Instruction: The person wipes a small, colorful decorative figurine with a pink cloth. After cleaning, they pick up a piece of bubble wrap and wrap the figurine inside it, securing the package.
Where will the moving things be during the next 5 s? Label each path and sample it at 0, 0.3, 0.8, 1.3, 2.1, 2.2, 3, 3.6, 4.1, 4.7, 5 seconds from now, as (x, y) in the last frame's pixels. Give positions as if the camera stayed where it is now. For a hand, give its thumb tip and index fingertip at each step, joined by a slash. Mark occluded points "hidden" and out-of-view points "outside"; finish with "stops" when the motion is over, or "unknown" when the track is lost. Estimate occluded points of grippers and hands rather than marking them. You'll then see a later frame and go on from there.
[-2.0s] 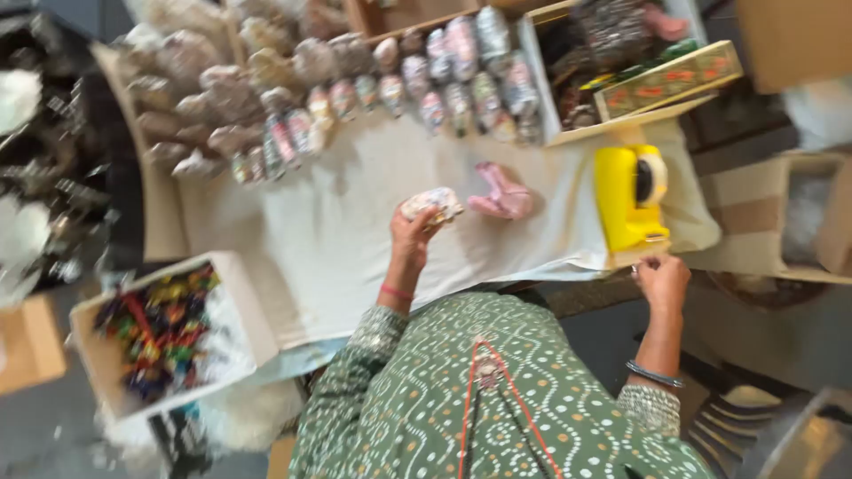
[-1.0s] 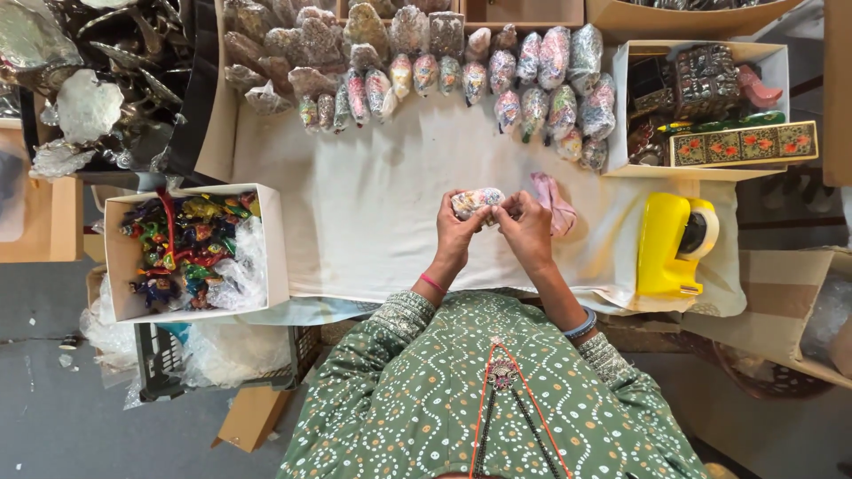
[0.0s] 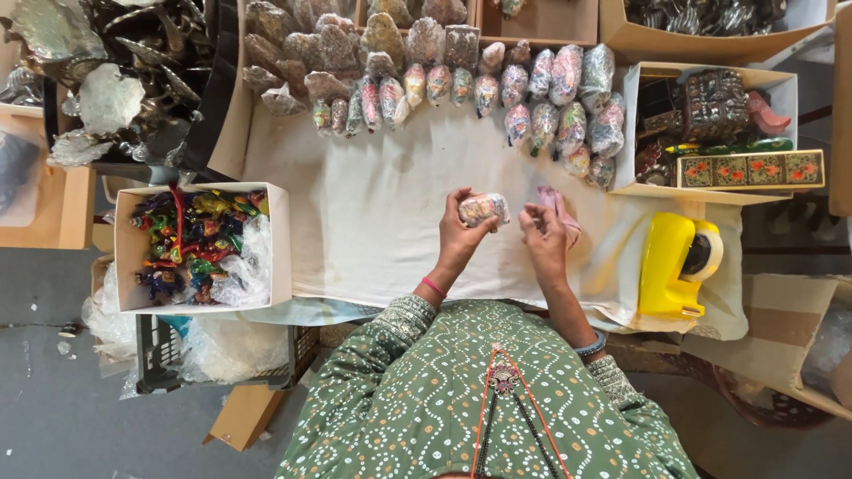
bubble-wrapped pale figurine: (485, 210) (484, 211) (483, 224) (491, 234) (514, 164) (518, 141) (484, 3) (480, 14) (483, 16) (492, 40) (492, 40)
pink cloth: (559, 220) (559, 220) (559, 220) (559, 220) (559, 220) (559, 220) (559, 220) (559, 220) (559, 220) (549, 222) (542, 225)
left hand: (495, 216)/(473, 192) (493, 220)/(473, 185) (494, 224)/(482, 183) (496, 231)/(489, 187) (427, 200)/(403, 182) (427, 202)/(402, 183) (426, 207)/(403, 188) (426, 208)/(404, 189) (427, 210)/(405, 192) (417, 216)/(390, 202) (404, 242)/(380, 225)
right hand: (523, 214)/(526, 207) (505, 216)/(502, 206) (479, 236)/(486, 208) (481, 240)/(486, 218) (520, 178)/(531, 154) (525, 160)/(537, 136) (499, 31)/(508, 10) (485, 48)/(497, 36) (488, 46)/(502, 26) (511, 248)/(522, 224) (533, 231)/(557, 207)

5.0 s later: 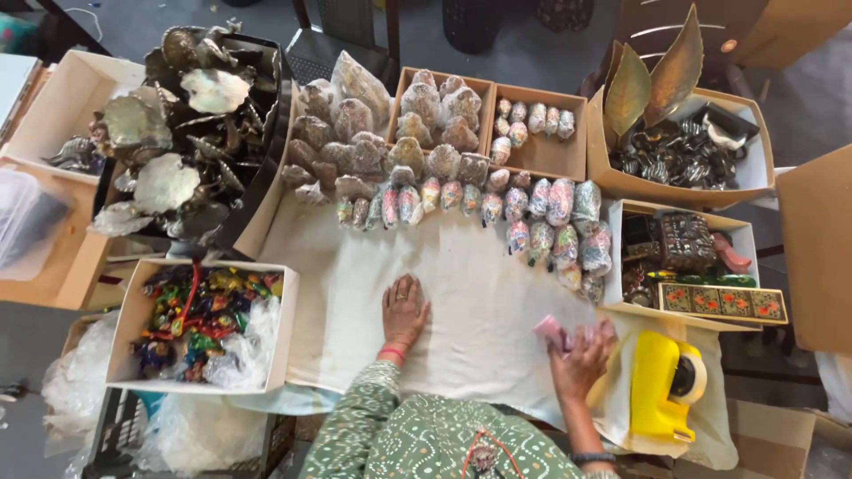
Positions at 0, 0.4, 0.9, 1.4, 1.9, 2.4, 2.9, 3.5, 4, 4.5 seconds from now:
pink cloth: (559, 335) (547, 324) (537, 315) (543, 315) (545, 317) (543, 321) (540, 323) (537, 327) (532, 326) (521, 328)
green and gold painted figurine: hidden hidden hidden hidden hidden (282, 219) (284, 215) (325, 234) (462, 284) (476, 287)
left hand: (425, 301)/(410, 278) (421, 347)/(418, 315) (362, 298)/(359, 285) (230, 259)/(231, 254) (256, 252)/(251, 251) (301, 216)/(277, 205) (297, 215)/(279, 215) (320, 249)/(316, 234) (453, 291)/(449, 279) (472, 295)/(459, 286)
right hand: (548, 337)/(577, 324) (546, 327)/(553, 311) (539, 312)/(541, 297) (536, 315)/(551, 306) (535, 317)/(551, 307) (536, 321)/(550, 309) (535, 324)/(549, 311) (531, 324)/(547, 312) (524, 326)/(537, 313) (512, 337)/(523, 321)

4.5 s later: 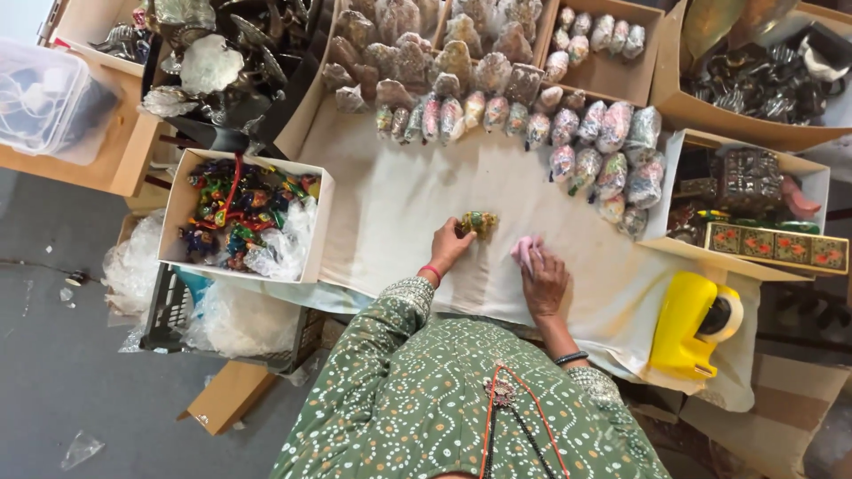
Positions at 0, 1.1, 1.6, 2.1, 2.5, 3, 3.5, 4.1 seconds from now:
pink cloth: (530, 253) (469, 218) (502, 227) (484, 230) (511, 227) (511, 216) (498, 230) (534, 218)
left hand: (476, 232)/(461, 227) (473, 237)/(461, 230) (475, 237)/(462, 231) (467, 233)/(462, 227) (465, 215)/(479, 211) (490, 212)/(497, 222) (480, 218)/(486, 223) (486, 216)/(508, 221)
right hand: (522, 264)/(531, 246) (475, 222)/(477, 210) (507, 234)/(511, 219) (478, 231)/(490, 226) (511, 224)/(507, 231) (508, 216)/(507, 213) (493, 233)/(499, 213) (526, 214)/(527, 217)

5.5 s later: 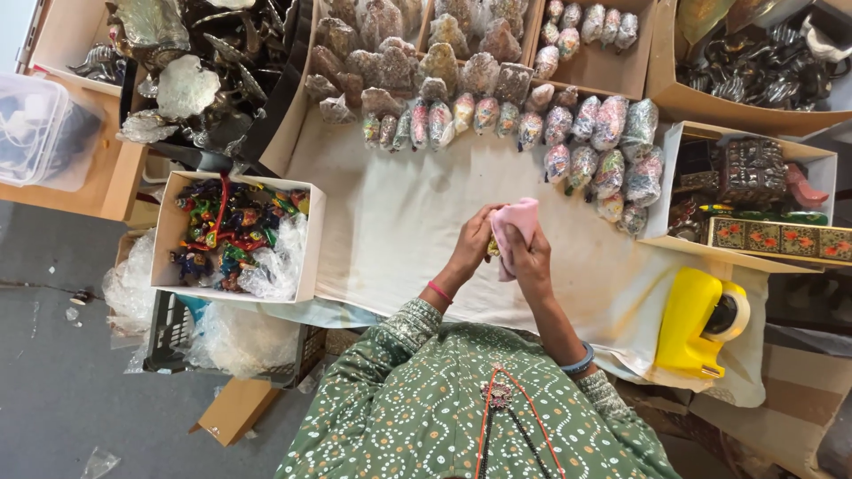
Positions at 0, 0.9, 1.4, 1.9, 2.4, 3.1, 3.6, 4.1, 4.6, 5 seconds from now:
pink cloth: (514, 229) (520, 237) (521, 241) (540, 238) (518, 222) (518, 239) (483, 222) (488, 234) (498, 220) (495, 220)
green and gold painted figurine: (494, 243) (487, 240) (485, 241) (501, 226) (494, 231) (489, 217) (475, 227) (486, 219) stops
left hand: (491, 215)/(507, 208) (493, 215)/(517, 210) (485, 212)/(513, 207) (487, 212)/(498, 201) (503, 230)/(499, 223) (488, 229)/(484, 206) (482, 235)/(477, 222) stops
right hand: (512, 227)/(515, 213) (524, 234)/(518, 228) (511, 235)/(510, 234) (534, 236)/(542, 218) (514, 213)/(517, 208) (517, 256)/(528, 228) (490, 237)/(489, 210) (489, 247)/(501, 216) (501, 214)/(504, 203) (492, 205)/(495, 199)

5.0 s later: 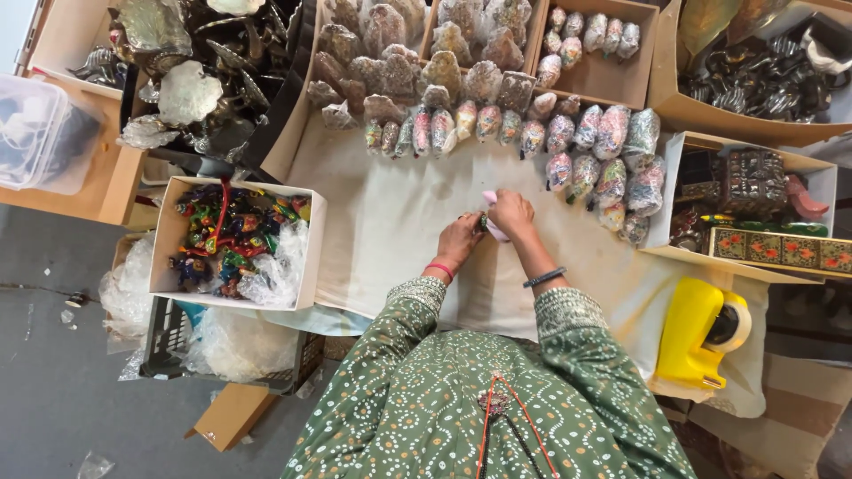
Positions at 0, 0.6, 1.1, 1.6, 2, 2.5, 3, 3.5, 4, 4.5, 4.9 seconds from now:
pink cloth: (495, 218) (495, 224) (521, 212) (516, 262) (491, 230) (498, 244) (494, 231) (501, 249) (497, 233) (492, 210) (486, 222)
green and gold painted figurine: (483, 222) (482, 226) (492, 219) (489, 230) (480, 228) (486, 226) (481, 224) (489, 225) (485, 230) (486, 231) (482, 240)
left hand: (484, 234)/(483, 215) (486, 232)/(485, 215) (482, 229)/(476, 197) (488, 226)/(483, 214) (485, 226)/(485, 219) (487, 226)/(485, 216) (483, 228)/(483, 213) (502, 236)/(481, 212) (490, 237)/(483, 209) (486, 238)/(482, 215) (484, 244)/(481, 228)
right hand: (493, 204)/(496, 197) (493, 242)/(495, 212) (515, 224)/(520, 201) (514, 248)/(516, 251) (492, 212)/(493, 210) (498, 241)/(500, 235) (489, 224)/(494, 216) (491, 242)/(503, 243) (501, 225)/(502, 212) (490, 217)/(491, 202) (483, 233)/(483, 216)

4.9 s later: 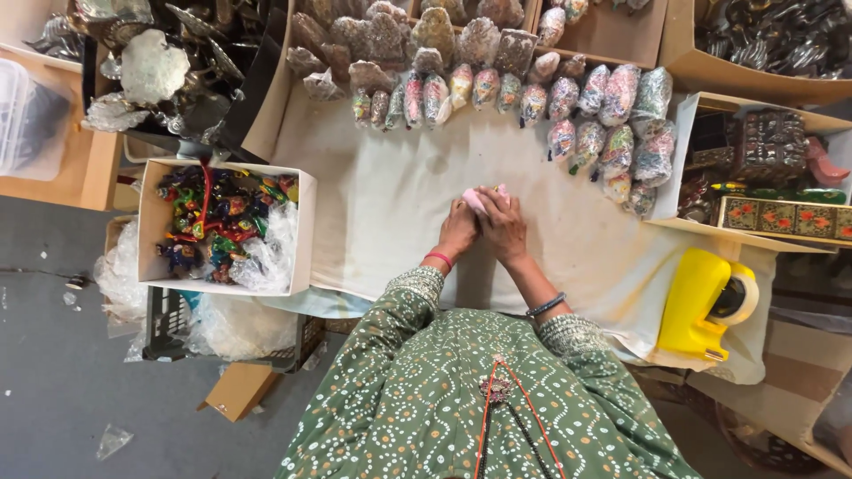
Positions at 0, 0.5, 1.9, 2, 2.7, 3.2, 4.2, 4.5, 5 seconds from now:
pink cloth: (481, 198) (497, 193) (487, 200) (487, 205) (505, 222) (510, 217) (515, 216) (522, 225) (538, 239)
green and gold painted figurine: (478, 216) (486, 201) (480, 213) (486, 194) (494, 204) (495, 209) (501, 207) (505, 207) (490, 207)
left hand: (479, 220)/(476, 204) (483, 218)/(481, 190) (482, 216)/(477, 191) (482, 220)/(479, 184) (488, 224)/(486, 203) (489, 227)/(487, 194) (511, 219)/(494, 198) (511, 217)/(496, 202) (483, 218)/(483, 197)
right hand: (478, 210)/(478, 192) (495, 180)/(494, 169) (490, 212)/(484, 190) (485, 219)/(478, 196) (514, 200)/(510, 189) (517, 198)/(517, 186) (516, 203)/(514, 187) (524, 217)/(522, 203) (541, 227)/(542, 212)

